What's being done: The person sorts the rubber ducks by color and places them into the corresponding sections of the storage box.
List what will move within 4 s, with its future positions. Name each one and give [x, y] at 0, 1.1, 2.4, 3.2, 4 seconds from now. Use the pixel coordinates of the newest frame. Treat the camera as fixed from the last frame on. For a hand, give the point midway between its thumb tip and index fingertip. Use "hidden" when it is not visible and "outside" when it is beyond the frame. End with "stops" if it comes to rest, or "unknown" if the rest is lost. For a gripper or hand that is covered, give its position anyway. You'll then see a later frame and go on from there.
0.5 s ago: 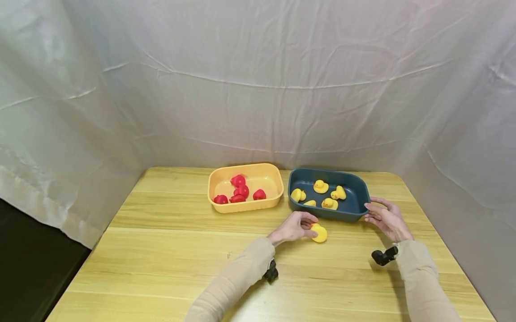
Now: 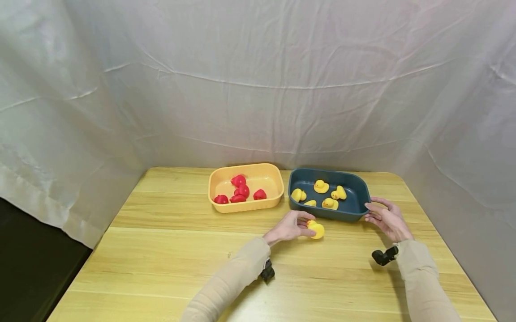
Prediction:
yellow rubber duck: [316, 230] [309, 215] [306, 190] [308, 183] [316, 193]
left hand: [317, 227] [309, 212] [306, 188] [310, 181] [309, 179]

